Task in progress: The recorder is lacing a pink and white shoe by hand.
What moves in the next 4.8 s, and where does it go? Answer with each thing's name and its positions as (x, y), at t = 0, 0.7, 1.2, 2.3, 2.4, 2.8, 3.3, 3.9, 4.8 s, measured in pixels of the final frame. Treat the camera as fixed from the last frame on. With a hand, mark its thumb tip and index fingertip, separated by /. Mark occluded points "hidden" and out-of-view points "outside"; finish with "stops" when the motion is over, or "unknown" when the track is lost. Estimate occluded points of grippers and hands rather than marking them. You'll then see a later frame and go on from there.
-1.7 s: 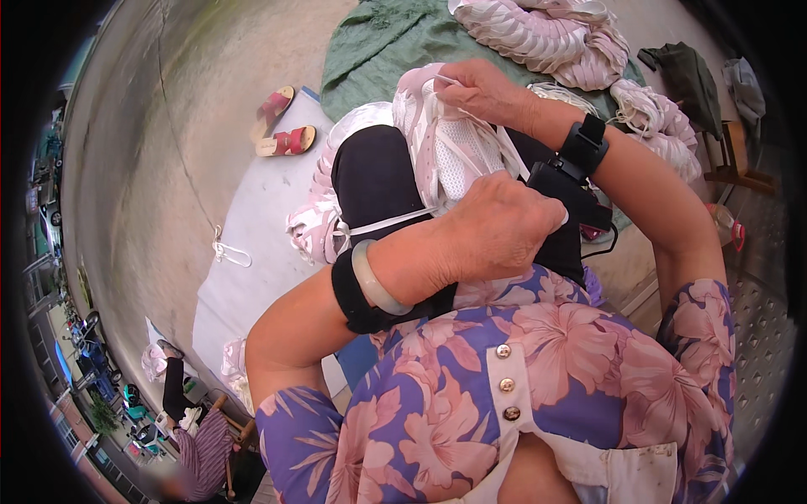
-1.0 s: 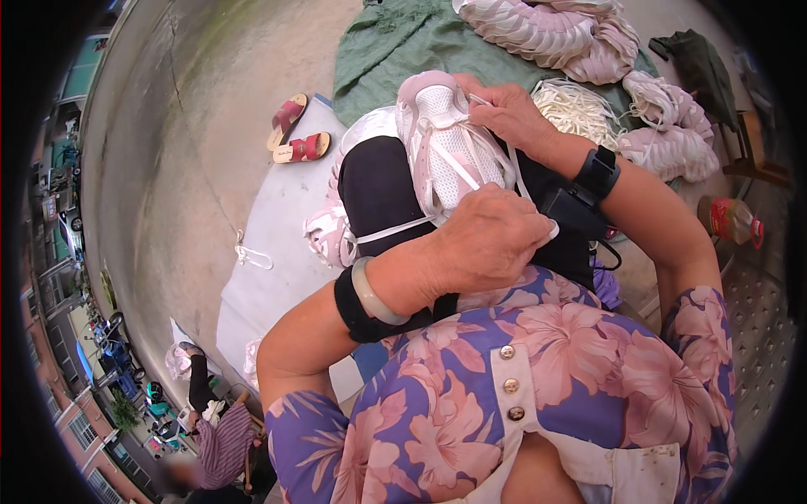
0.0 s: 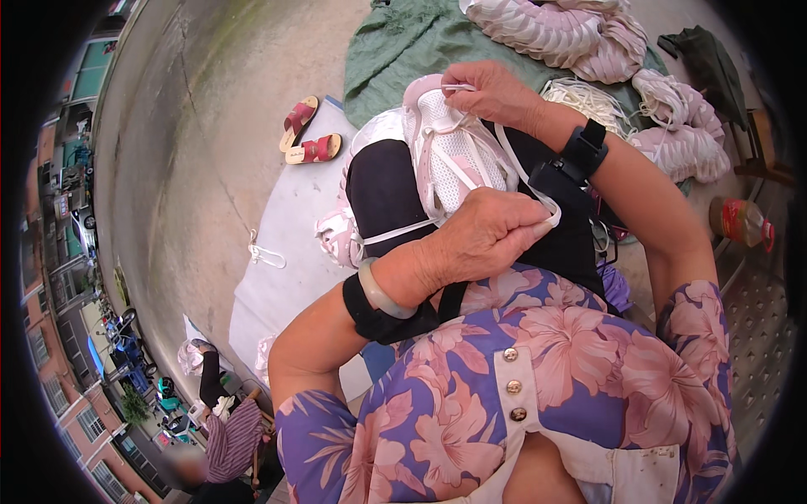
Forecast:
pink and white shoe upper: (454, 146) (454, 146) (452, 146) (447, 143) (449, 141) (455, 151) (455, 154) (455, 162) (451, 164)
white flat shoelace: (458, 159) (465, 153) (463, 152) (462, 144) (464, 140) (465, 156) (454, 168) (459, 150) (477, 173)
left hand: (542, 230)/(541, 229) (532, 226)/(532, 227) (531, 226)/(529, 228) (524, 205)/(531, 206) (525, 197)/(531, 193) (523, 268)/(522, 283) (574, 279)/(559, 285) (595, 321)/(596, 312) (613, 309)/(616, 292)
right hand: (454, 100)/(452, 99) (467, 128)/(458, 122) (455, 125)/(460, 124) (466, 118)/(460, 109) (468, 105)/(470, 99) (477, 122)/(480, 113) (444, 120)/(457, 108) (496, 184)/(492, 187) (488, 184)/(470, 143)

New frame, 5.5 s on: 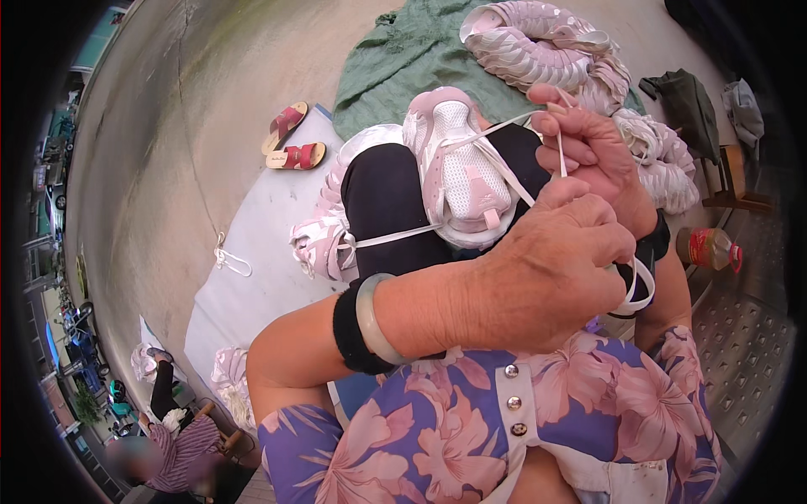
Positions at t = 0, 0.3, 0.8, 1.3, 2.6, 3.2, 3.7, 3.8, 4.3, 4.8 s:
white flat shoelace: (479, 139) (498, 143) (460, 150) (453, 151) stops
left hand: (588, 308)/(602, 300) (527, 302)/(539, 281) (289, 226)/(286, 221) (405, 174)/(411, 157) (188, 256)/(193, 267) (404, 137)/(413, 150) (394, 150)/(396, 161) (401, 152)/(402, 160) (409, 158)/(408, 161) (414, 150)/(411, 148)
right hand: (554, 113)/(529, 95) (679, 147)/(670, 132) (580, 177)/(579, 171) (509, 166)/(507, 158) (654, 165)/(652, 170) (474, 120)/(469, 123) (483, 126)/(481, 128) (481, 131)/(482, 133) (477, 139)/(479, 130) (481, 157)/(497, 150)

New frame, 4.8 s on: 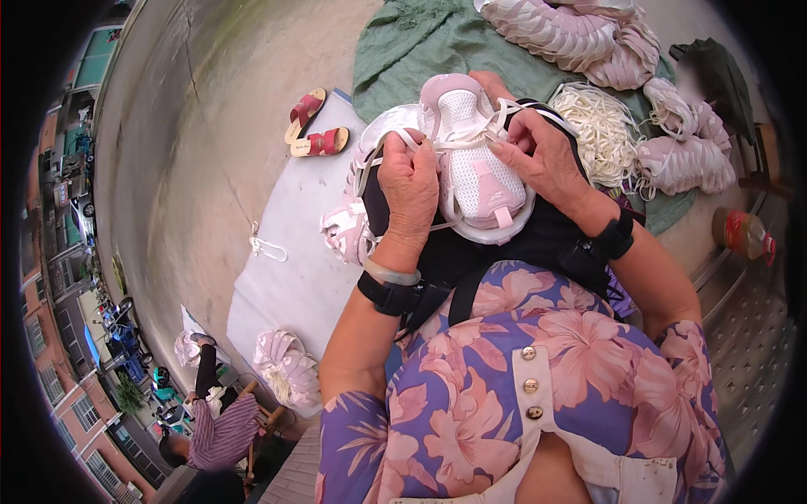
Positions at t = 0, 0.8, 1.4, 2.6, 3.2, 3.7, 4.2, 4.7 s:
pink and white shoe upper: (473, 159) (477, 158) (469, 138) (478, 158) stops
white flat shoelace: (467, 139) (471, 139) (442, 148) (471, 148) (471, 142) (471, 140) (483, 141) (482, 140)
left hand: (427, 143)/(424, 141) (472, 173)/(440, 143) (444, 166)/(437, 152) (444, 166)/(447, 150) (421, 134)/(409, 117) (437, 145)/(432, 140) (463, 167)/(459, 158) (466, 148)/(463, 155)
right hand: (498, 147)/(516, 138) (508, 162)/(521, 149) (458, 164)/(459, 157) (581, 170)/(585, 171) (589, 166)/(593, 148) (527, 164)/(530, 141) (518, 171)/(523, 150) (526, 155)/(525, 152)

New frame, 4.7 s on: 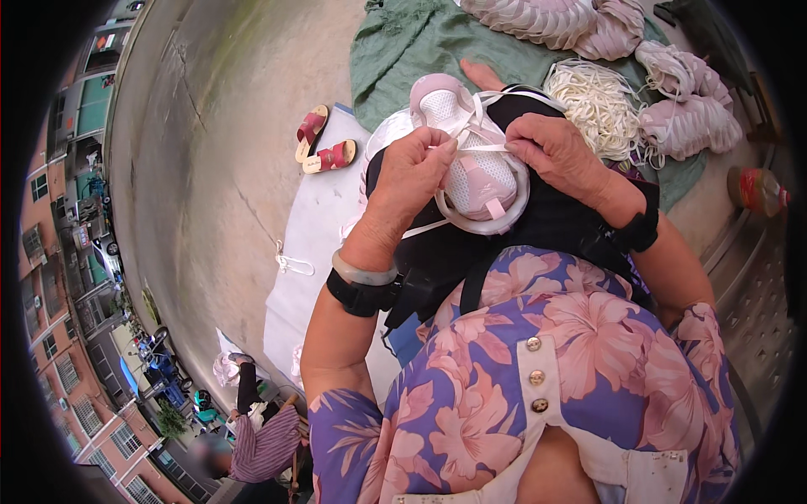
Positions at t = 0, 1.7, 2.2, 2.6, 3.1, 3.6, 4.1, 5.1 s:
pink and white shoe upper: (469, 154) (465, 156) (478, 137) (483, 141) (474, 154) stops
white flat shoelace: (469, 136) (459, 144) (477, 125) (474, 119) (472, 136) (454, 143) (463, 140) (469, 142)
left hand: (455, 146)/(454, 153) (439, 152)/(437, 146) (472, 147)/(469, 140) (473, 138)/(471, 131) (432, 189)/(434, 190) (338, 285)/(333, 284) (451, 164)/(447, 142) (416, 217)/(404, 192)
right hand: (515, 143)/(513, 140) (603, 177)/(607, 163) (493, 148)/(492, 130) (494, 141)/(494, 136) (499, 150)/(506, 120) (486, 132)/(475, 99) (477, 131)/(482, 140) (501, 138)/(507, 134)

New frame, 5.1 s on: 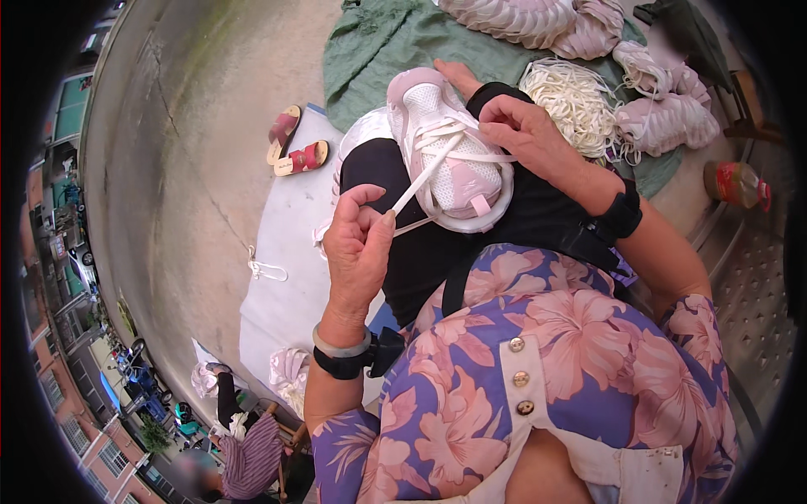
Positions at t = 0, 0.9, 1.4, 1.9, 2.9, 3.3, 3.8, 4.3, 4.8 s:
white flat shoelace: (449, 139) (430, 139) (441, 140) (441, 143) (440, 136) stops
left hand: (395, 216)/(382, 190) (546, 289)/(542, 285) (406, 291)/(405, 285) (283, 274)/(279, 271) (387, 140)/(398, 154) (388, 158)/(397, 164) (404, 165)/(407, 163) (413, 156)/(415, 162) (451, 187)/(416, 147)
right hand: (481, 135)/(487, 130) (465, 146)/(456, 133) (461, 72)/(439, 67) (674, 151)/(667, 135) (478, 118)/(475, 129) (483, 119)/(474, 121) (479, 140)/(481, 132) (485, 151)/(489, 125) (464, 166)/(459, 152)

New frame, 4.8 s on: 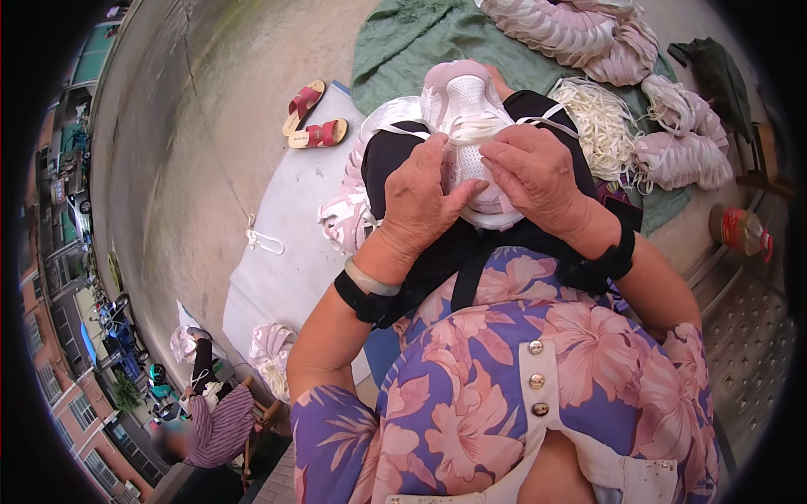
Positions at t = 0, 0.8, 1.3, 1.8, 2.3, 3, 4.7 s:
pink and white shoe upper: (472, 144) (466, 124) (482, 145) (484, 146) (483, 145) (504, 139) (479, 145)
white flat shoelace: (472, 127) (456, 130) (481, 133) (482, 132) (479, 134) (510, 138) (479, 139)
left hand: (476, 181)/(449, 136) (445, 160)/(446, 143) (455, 169)/(449, 142) (447, 141)/(443, 125) (451, 139)/(450, 151) (499, 144)/(498, 136) (440, 207)/(435, 208)
right hand: (494, 162)/(492, 147) (454, 162)/(460, 161) (660, 190)/(661, 191) (550, 163)/(554, 136) (514, 169)/(521, 126) (520, 162)/(514, 128) (549, 157)/(557, 167)

